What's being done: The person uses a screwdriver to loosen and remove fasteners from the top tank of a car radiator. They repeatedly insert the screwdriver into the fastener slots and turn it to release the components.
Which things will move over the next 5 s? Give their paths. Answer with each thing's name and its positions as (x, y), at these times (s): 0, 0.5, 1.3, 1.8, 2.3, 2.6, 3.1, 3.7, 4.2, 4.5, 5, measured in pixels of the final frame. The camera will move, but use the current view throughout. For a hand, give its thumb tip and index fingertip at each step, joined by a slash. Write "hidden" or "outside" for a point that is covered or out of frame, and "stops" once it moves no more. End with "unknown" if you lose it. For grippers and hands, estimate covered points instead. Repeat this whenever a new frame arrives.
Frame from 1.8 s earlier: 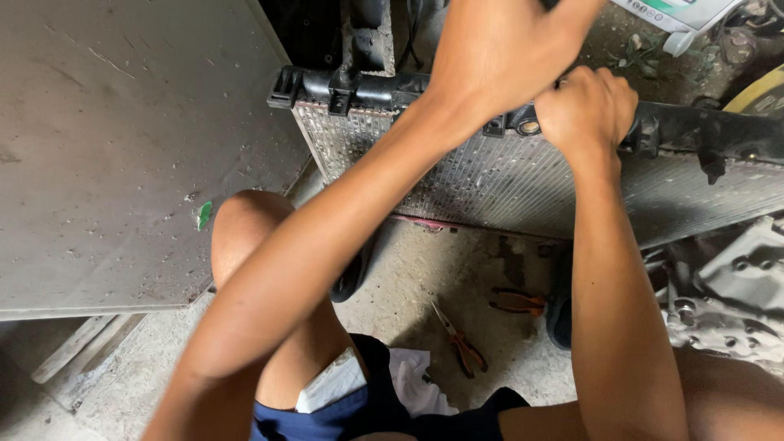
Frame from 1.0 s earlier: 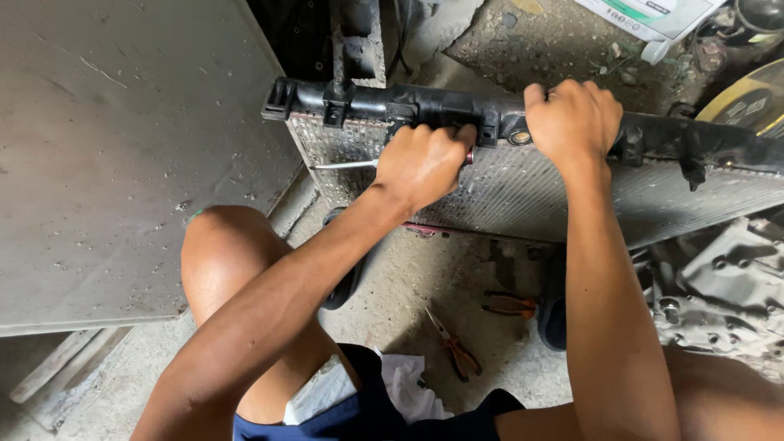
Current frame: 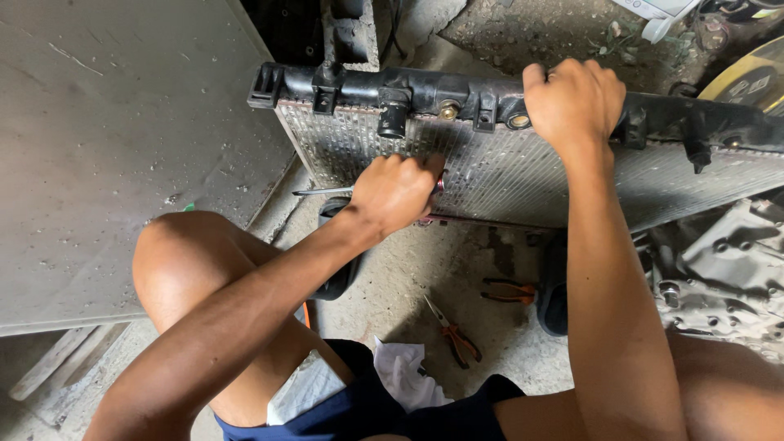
screwdriver with black and red handle: (365, 187) (376, 173) (397, 145) (402, 136) (398, 133) (405, 130) (406, 123) (419, 106) (421, 109) (420, 102) (420, 100)
left hand: (424, 188)/(422, 169) (428, 166)/(459, 110) (462, 143)/(463, 123) (462, 139)/(469, 116) (453, 143)/(470, 113) (462, 148)/(455, 138) (463, 150)/(455, 142) (466, 145)/(454, 143) (462, 148)/(451, 141) (460, 139)/(448, 127) (458, 138)/(450, 122)
right hand: (537, 66)/(559, 90) (545, 63)/(567, 89) (554, 63)/(572, 81) (561, 65)/(577, 85) (557, 64)/(575, 85) (555, 66)/(576, 96) (541, 62)/(563, 85) (542, 49)/(559, 74) (542, 54)/(559, 78) (542, 56)/(557, 83) (545, 59)/(561, 86)

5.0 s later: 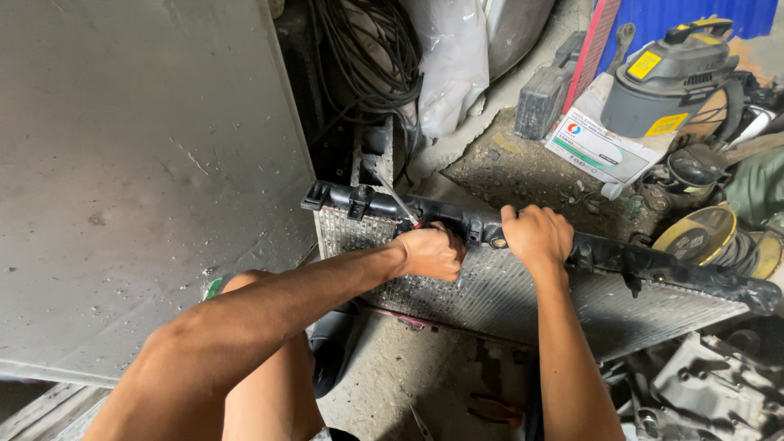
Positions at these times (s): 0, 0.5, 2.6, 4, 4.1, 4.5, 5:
screwdriver with black and red handle: (416, 224) (413, 237) (433, 302) (446, 321) (448, 329) (394, 316) (418, 325)
left hand: (444, 255)/(439, 243) (443, 267)/(436, 262) (450, 343)/(435, 347) (450, 383)/(472, 365) (442, 364)/(456, 344) (365, 335)/(362, 329) (417, 345)/(420, 326)

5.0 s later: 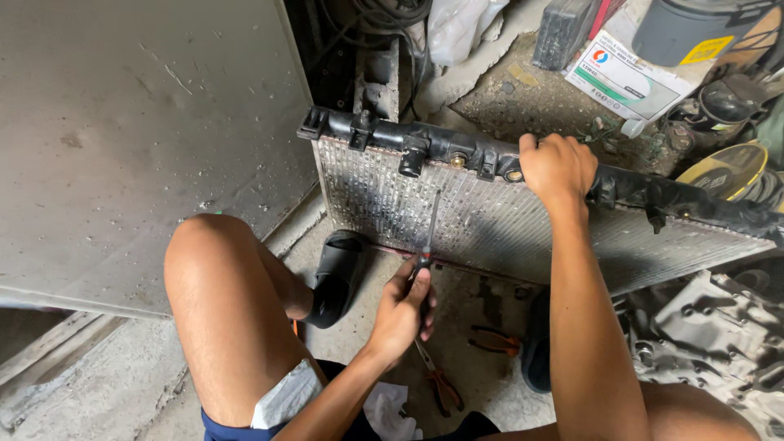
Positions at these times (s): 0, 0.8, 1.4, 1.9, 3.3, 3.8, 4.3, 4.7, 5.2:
screwdriver with black and red handle: (425, 256) (440, 237) (441, 233) (441, 233) (447, 230) (444, 230) (427, 239) (442, 238) (444, 231)
left hand: (424, 275)/(427, 258) (451, 258)/(441, 240) (449, 250)/(444, 236) (448, 250)/(443, 239) (453, 244)/(460, 249) (449, 243)/(446, 232) (437, 253)/(434, 239) (446, 252)/(435, 238) (450, 247)/(436, 235)

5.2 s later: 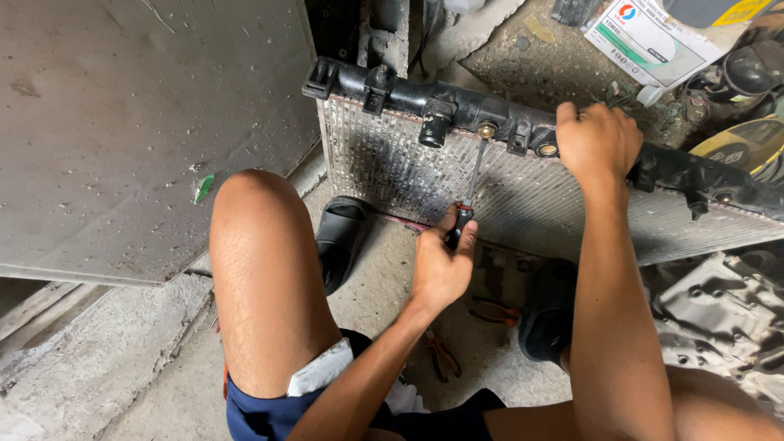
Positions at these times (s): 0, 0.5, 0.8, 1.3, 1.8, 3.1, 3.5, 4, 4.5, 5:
screwdriver with black and red handle: (466, 207) (479, 217) (457, 223) (458, 215) (473, 213) (451, 208) stops
left hand: (473, 225)/(455, 210) (484, 240)/(477, 214) (462, 243)/(445, 221) (462, 232)/(446, 211) (466, 233)/(461, 206) (447, 226)/(445, 195) stops

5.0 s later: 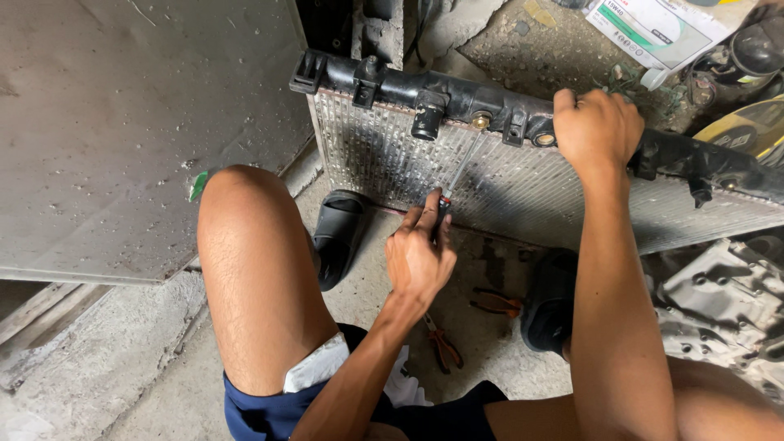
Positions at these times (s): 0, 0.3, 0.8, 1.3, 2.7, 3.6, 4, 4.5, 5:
left hand: (444, 219)/(437, 187) (443, 220)/(436, 189) (443, 221)/(436, 190) (445, 216)/(438, 185) (452, 219)/(434, 185) (447, 238)/(442, 184) (451, 236)/(445, 185) (453, 236)/(447, 187) (462, 226)/(451, 182)

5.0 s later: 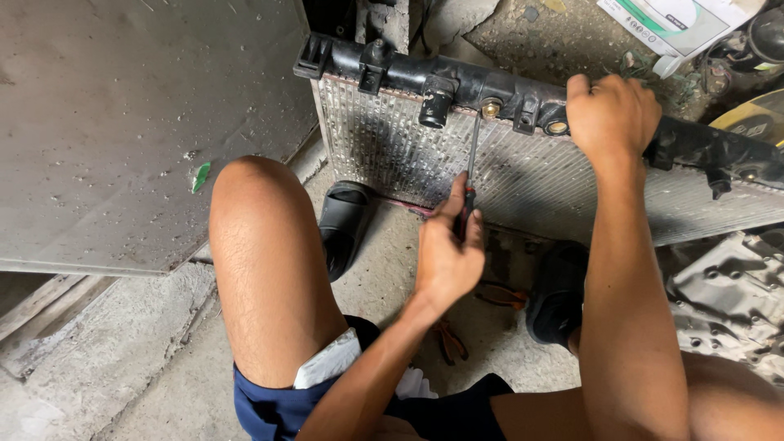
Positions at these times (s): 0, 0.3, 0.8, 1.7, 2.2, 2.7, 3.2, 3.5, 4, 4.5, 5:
screwdriver with black and red handle: (468, 194) (464, 191) (466, 181) (465, 190) (489, 194) (518, 236) (451, 174) (468, 158) (471, 153) (483, 143) (483, 173)
left hand: (472, 220)/(461, 174) (465, 218)/(460, 169) (461, 246)/(462, 168) (471, 212)/(457, 170) (490, 214)/(482, 179) (504, 264)/(512, 219) (470, 153)/(462, 146) (486, 135)/(479, 118) (488, 125)/(484, 110) (490, 120)/(480, 111) (487, 152)/(478, 117)

